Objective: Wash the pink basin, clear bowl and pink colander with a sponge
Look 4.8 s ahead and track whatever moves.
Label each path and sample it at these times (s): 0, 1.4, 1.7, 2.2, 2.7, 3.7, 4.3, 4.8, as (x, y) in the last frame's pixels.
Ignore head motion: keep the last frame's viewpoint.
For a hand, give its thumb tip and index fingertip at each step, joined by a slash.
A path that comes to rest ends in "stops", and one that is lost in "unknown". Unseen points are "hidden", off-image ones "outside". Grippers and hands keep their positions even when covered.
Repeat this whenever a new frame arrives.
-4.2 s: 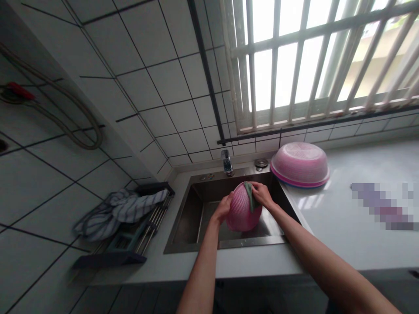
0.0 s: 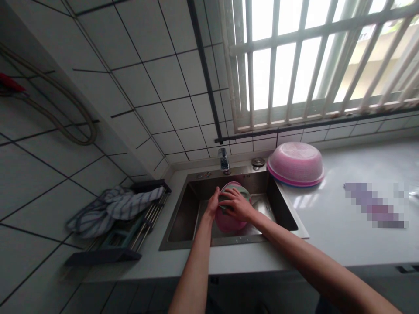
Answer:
pink plastic basin: (232, 209) (241, 205) (238, 213) (235, 209) (234, 203) (236, 203) (233, 215) (232, 209)
green sponge cloth: (234, 195) (247, 184) (237, 191) (235, 191) (232, 194) (246, 192) (231, 194) (233, 191)
left hand: (221, 187)/(225, 192) (233, 194)/(237, 195) (226, 190)/(232, 192) (228, 195)/(231, 192) (218, 187)/(222, 193) (225, 189)/(230, 193) (228, 194)/(230, 194) unknown
right hand: (227, 209)/(219, 203) (245, 184)/(243, 183) (235, 194)/(235, 187) (235, 195)/(232, 187) (224, 212)/(218, 209) (246, 183)/(242, 180) (233, 196)/(227, 192) (234, 195)/(230, 188)

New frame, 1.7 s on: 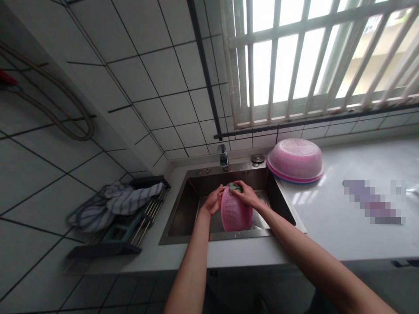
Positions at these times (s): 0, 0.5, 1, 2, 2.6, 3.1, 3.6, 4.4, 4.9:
pink plastic basin: (236, 208) (234, 205) (232, 199) (234, 199) (231, 211) (231, 205) (230, 200) (231, 201) (229, 196)
green sponge cloth: (236, 188) (233, 187) (230, 190) (245, 188) (229, 190) (232, 188) (233, 185) (227, 187) (234, 179)
left hand: (224, 186)/(230, 188) (226, 191)/(229, 189) (216, 183)/(221, 189) (223, 185)/(228, 189) (226, 190)/(228, 190) unknown
right hand: (234, 190)/(233, 183) (233, 191)/(230, 183) (222, 208)/(216, 205) (244, 180)/(241, 176) (231, 192)/(226, 188) (232, 191)/(228, 184) (230, 190)/(231, 185) (223, 203)/(216, 198) (234, 188)/(230, 182)

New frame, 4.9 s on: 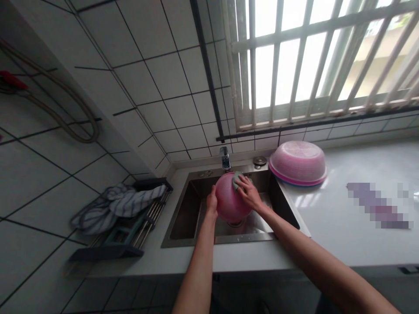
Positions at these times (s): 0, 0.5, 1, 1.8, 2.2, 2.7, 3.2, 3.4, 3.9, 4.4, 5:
green sponge cloth: (237, 181) (245, 186) (230, 187) (236, 183) (227, 189) (237, 178) (230, 184) (235, 182) (236, 184) (236, 184) (243, 183)
right hand: (237, 190)/(233, 184) (243, 183)/(241, 177) (229, 200)/(222, 194) (236, 190)/(232, 182) (227, 205)/(219, 201) (242, 184)/(238, 176) (226, 202)/(219, 199) (240, 185)/(236, 180) (239, 189)/(232, 184) (242, 185)/(238, 179) (248, 182)/(244, 177)

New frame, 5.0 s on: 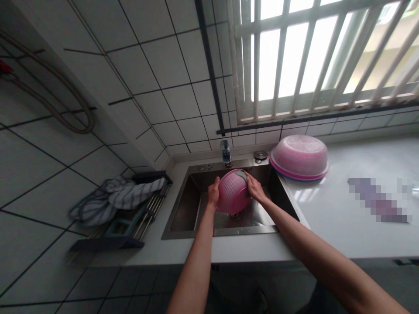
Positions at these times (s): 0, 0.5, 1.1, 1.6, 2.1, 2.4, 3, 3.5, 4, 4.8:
pink plastic basin: (234, 193) (231, 196) (232, 189) (235, 195) (232, 192) (231, 191) (225, 182) (229, 183) (233, 191) (232, 189)
green sponge cloth: (243, 177) (227, 184) (251, 176) (227, 185) (228, 184) (243, 177) (242, 195) (250, 193) (245, 171) (250, 180)
right hand: (248, 177)/(243, 172) (232, 186)/(227, 179) (250, 177)/(244, 177) (224, 207)/(215, 205) (232, 186)/(227, 181) (247, 175)/(243, 173) (242, 181)/(238, 185) (250, 176)/(246, 180) (244, 176)/(240, 174) (248, 175)/(245, 178)

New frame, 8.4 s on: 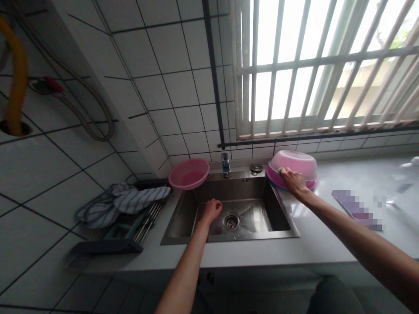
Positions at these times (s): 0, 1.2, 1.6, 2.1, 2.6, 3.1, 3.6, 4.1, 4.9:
green sponge cloth: (280, 172) (252, 184) (250, 188) (250, 188) (252, 192) (243, 189) (244, 190) (247, 189) (238, 187)
clear plastic bowl: (293, 166) (237, 193) (230, 198) (232, 203) (232, 209) (236, 209) (235, 208) (234, 207) (230, 202)
left hand: (220, 207)/(223, 208) (215, 171)/(211, 160) (226, 160)/(230, 156) (218, 173)/(215, 167) (214, 199)/(216, 198) (225, 203)/(223, 190) (224, 203)/(223, 191) (222, 201)/(221, 193) (221, 201)/(220, 191)
right hand: (287, 174)/(284, 175) (250, 189)/(250, 187) (248, 192)/(247, 191) (248, 193)/(248, 191) (246, 199)/(248, 194) (247, 195)/(242, 191) (247, 195)/(244, 192) (250, 194)/(246, 192) (243, 193)/(238, 190)

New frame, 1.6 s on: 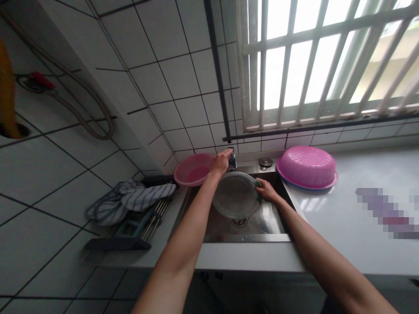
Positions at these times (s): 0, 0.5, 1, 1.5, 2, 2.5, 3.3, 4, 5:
green sponge cloth: (258, 184) (258, 184) (260, 188) (250, 185) (251, 185) (255, 185) (245, 183) (249, 188) (255, 184)
clear plastic bowl: (236, 195) (239, 200) (239, 206) (243, 207) (242, 206) (241, 204) (236, 200) (236, 204) (242, 203)
left hand: (231, 154)/(235, 150) (223, 169)/(219, 163) (220, 195)/(222, 194) (232, 199)/(229, 186) (230, 199)/(229, 187) (228, 198)/(227, 189) (227, 198)/(226, 187) (222, 192)/(224, 186) (228, 163)/(221, 150)
right hand: (256, 189)/(255, 187) (256, 189)/(256, 187) (254, 196)/(256, 190) (255, 192)/(249, 187) (255, 191)/(251, 188) (258, 190)/(254, 188) (250, 189)/(245, 186) (250, 193)/(248, 184) (257, 189)/(253, 185)

